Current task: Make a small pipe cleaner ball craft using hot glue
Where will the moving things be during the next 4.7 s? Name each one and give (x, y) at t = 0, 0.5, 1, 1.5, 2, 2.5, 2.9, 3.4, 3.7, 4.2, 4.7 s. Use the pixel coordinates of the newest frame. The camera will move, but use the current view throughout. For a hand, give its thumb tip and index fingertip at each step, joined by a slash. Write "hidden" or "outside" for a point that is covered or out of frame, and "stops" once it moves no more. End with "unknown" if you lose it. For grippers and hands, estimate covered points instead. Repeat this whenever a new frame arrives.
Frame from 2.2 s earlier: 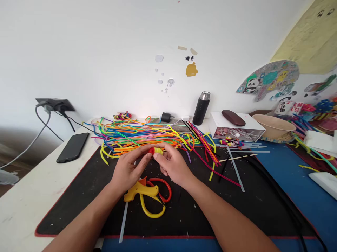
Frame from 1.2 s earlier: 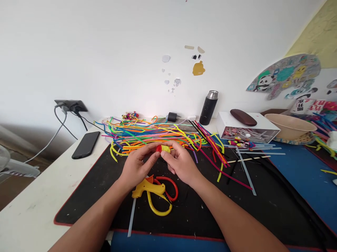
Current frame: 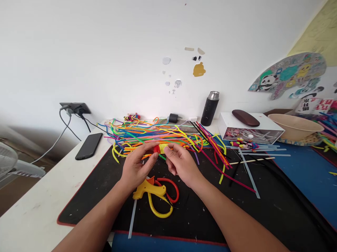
right hand: (164, 146)/(163, 151) (162, 148)/(163, 151) (162, 149)/(163, 149) (161, 152)/(163, 148) (167, 144)/(164, 150) stops

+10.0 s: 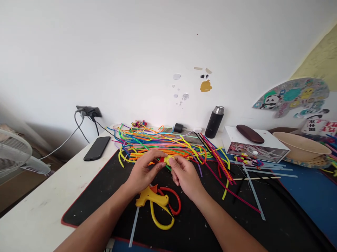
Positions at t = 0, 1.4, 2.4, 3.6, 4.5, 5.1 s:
right hand: (169, 157)/(169, 166) (166, 161)/(165, 159) (170, 156)/(172, 170) (169, 157)/(168, 163) stops

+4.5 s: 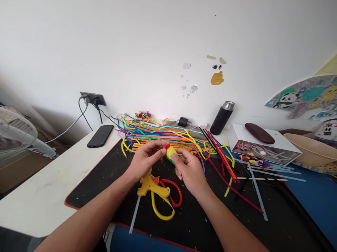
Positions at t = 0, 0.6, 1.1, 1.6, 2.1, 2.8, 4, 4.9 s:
yellow and red coiled pipe cleaner craft: (170, 151) (170, 151) (170, 150) (169, 151) (169, 151) (169, 149) (169, 150) (159, 143)
left hand: (168, 150)/(170, 146) (170, 153)/(169, 145) (170, 153)/(169, 146) (167, 150)/(169, 146) (167, 150)/(169, 146) (169, 152)/(168, 145) (168, 152)/(168, 147) (157, 141)/(162, 139)
right hand: (171, 152)/(169, 155) (174, 150)/(171, 156) (172, 151)/(171, 155) (172, 152)/(170, 155) (172, 152)/(170, 155) (172, 151)/(170, 156) (174, 150)/(171, 157) (224, 149)/(223, 152)

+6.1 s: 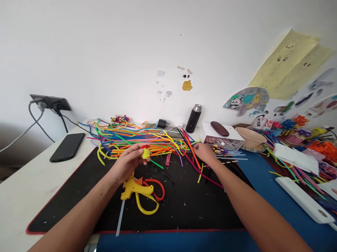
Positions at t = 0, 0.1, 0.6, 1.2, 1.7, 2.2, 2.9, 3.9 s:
yellow and red coiled pipe cleaner craft: (146, 153) (146, 153) (147, 155) (147, 154) (147, 155) (147, 155) (137, 146) (141, 150)
dark red pipe cleaner: hidden hidden hidden (193, 149) (193, 151) (195, 144) (156, 162) (161, 164)
left hand: (144, 150)/(148, 149) (145, 151)/(148, 149) (146, 152)/(150, 149) (146, 152)/(151, 148) (146, 152)/(151, 150) (147, 152)/(150, 150) (136, 143)/(143, 139) (139, 146)/(146, 143)
right hand: (194, 149)/(194, 149) (194, 149)/(193, 150) (194, 149)/(194, 151) (201, 149)/(200, 151) (194, 152)/(195, 154) (194, 143)/(195, 149) (154, 161)/(156, 165) (150, 154)/(149, 157)

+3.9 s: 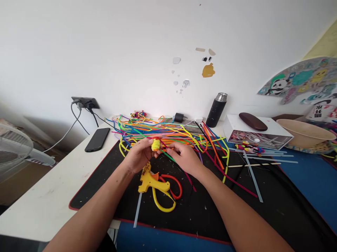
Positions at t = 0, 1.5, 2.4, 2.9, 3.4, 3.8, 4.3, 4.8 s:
yellow and red coiled pipe cleaner craft: (156, 145) (163, 146) (154, 141) (161, 149) (160, 143) (165, 144) (166, 141) (166, 141)
dark red pipe cleaner: (178, 160) (179, 169) (181, 173) (183, 184) (183, 185) (183, 188) stops
left hand: (154, 140)/(162, 137) (164, 148)/(166, 140) (152, 139)/(157, 133) (161, 147)/(165, 143) (161, 143)/(161, 137) (166, 147)/(164, 141) (165, 146)/(165, 137) (164, 144)/(166, 136)
right hand: (166, 149)/(165, 152) (167, 145)/(171, 154) (165, 152)/(176, 160) (166, 148)/(166, 156) (168, 144)/(168, 153) (164, 146)/(166, 155) (165, 146)/(169, 154) (165, 149)/(168, 156)

